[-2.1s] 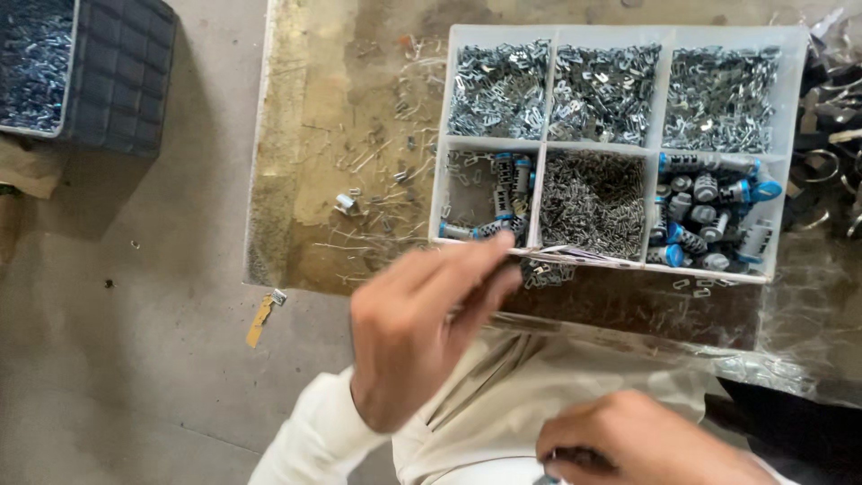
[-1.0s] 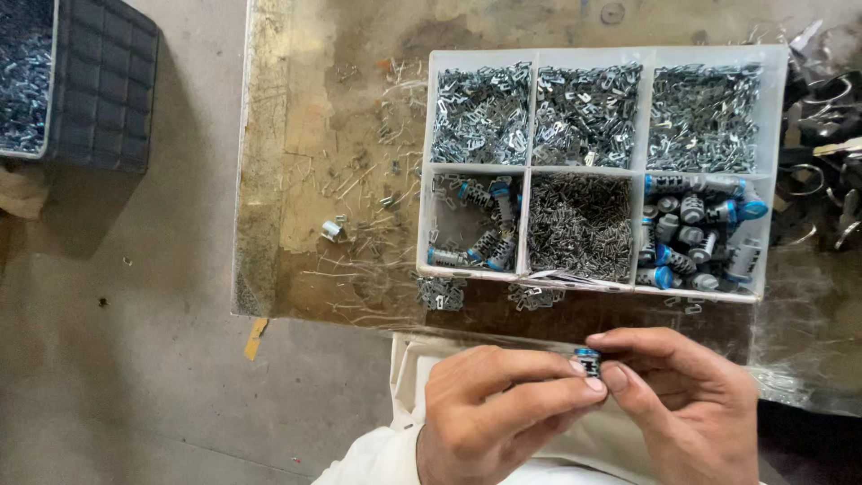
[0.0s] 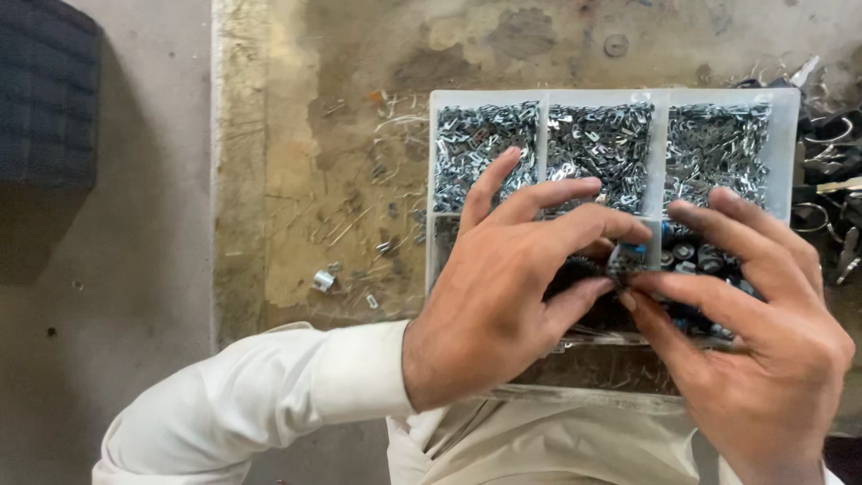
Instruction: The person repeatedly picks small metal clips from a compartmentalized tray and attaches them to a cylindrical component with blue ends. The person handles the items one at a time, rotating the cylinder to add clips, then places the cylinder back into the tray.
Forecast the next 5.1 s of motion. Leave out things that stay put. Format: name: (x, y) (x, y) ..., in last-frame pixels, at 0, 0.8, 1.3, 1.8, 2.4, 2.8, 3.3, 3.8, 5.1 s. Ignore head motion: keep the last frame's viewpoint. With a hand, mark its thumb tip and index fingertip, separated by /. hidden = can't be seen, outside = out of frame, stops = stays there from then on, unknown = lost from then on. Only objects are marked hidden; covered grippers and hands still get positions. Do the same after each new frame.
grey lock cylinder with blue end: (625, 259) (620, 279) (619, 286) (621, 283) (621, 288) (615, 289) (615, 288) (617, 280) (618, 281)
left hand: (613, 284)/(645, 230) (597, 314)/(635, 256) (604, 309)/(648, 265) (609, 320)/(639, 250) (610, 336)/(632, 261) (602, 328)/(634, 266) (600, 324)/(636, 263) (604, 314)/(642, 254) (604, 318)/(638, 253)
right hand: (640, 306)/(648, 271) (632, 314)/(652, 294) (632, 318)/(647, 297) (646, 316)/(666, 312) (654, 308)/(670, 312) (644, 313)/(662, 307) (645, 306)/(660, 294) (645, 307)/(653, 307) (631, 312)/(652, 292)

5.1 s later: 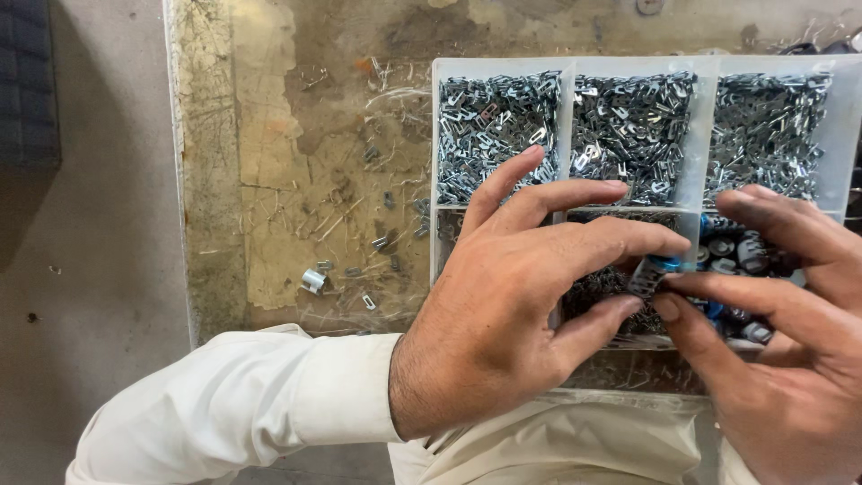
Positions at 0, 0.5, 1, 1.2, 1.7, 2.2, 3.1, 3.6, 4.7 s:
grey lock cylinder with blue end: (652, 273) (654, 283) (653, 279) (651, 283) (653, 293) (653, 287) (656, 288) (658, 288) (626, 465)
left hand: (632, 314)/(678, 242) (641, 331)/(678, 254) (640, 328)/(674, 248) (637, 328)/(675, 255) (635, 337)/(682, 270) (636, 331)/(677, 261) (640, 328)/(681, 257) (625, 324)/(679, 262) outside/(619, 435)
right hand: (655, 298)/(680, 277) (687, 301)/(700, 296) (685, 297)/(691, 292) (683, 298)/(694, 297) (683, 296)/(690, 303) (675, 308)/(693, 307) (664, 314)/(687, 309) (804, 313)/(832, 275) outside

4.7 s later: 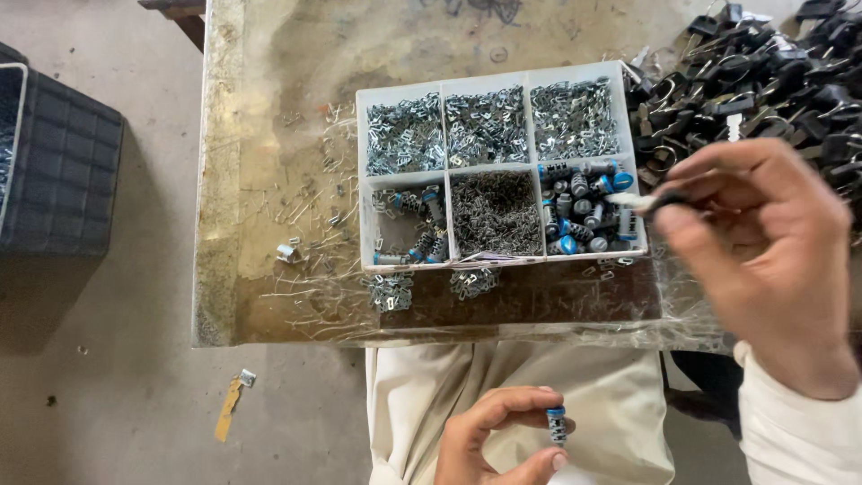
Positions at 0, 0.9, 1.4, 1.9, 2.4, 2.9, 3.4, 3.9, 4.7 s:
grey lock cylinder with blue end: (556, 424) (545, 395) (542, 387) (538, 372) (536, 375) (536, 376) (529, 376) (526, 373) (453, 359)
pair of black-headed keys on a ring: (657, 203) (606, 241) stops
left hand: (560, 459)/(549, 401) (551, 422)/(544, 374) (549, 412)/(539, 363) (545, 401)/(536, 352) (540, 404)/(532, 350) (540, 404)/(533, 350) (539, 404)/(527, 352) (533, 398)/(524, 348) (463, 383)/(451, 336)
right hand: (677, 208)/(679, 190) (658, 268)/(666, 242) (608, 312)/(618, 279) (564, 385)/(568, 362) (556, 381)/(562, 362) (549, 372)/(553, 349) (571, 360)/(574, 344) (539, 373)/(549, 356) (472, 345)/(454, 311)

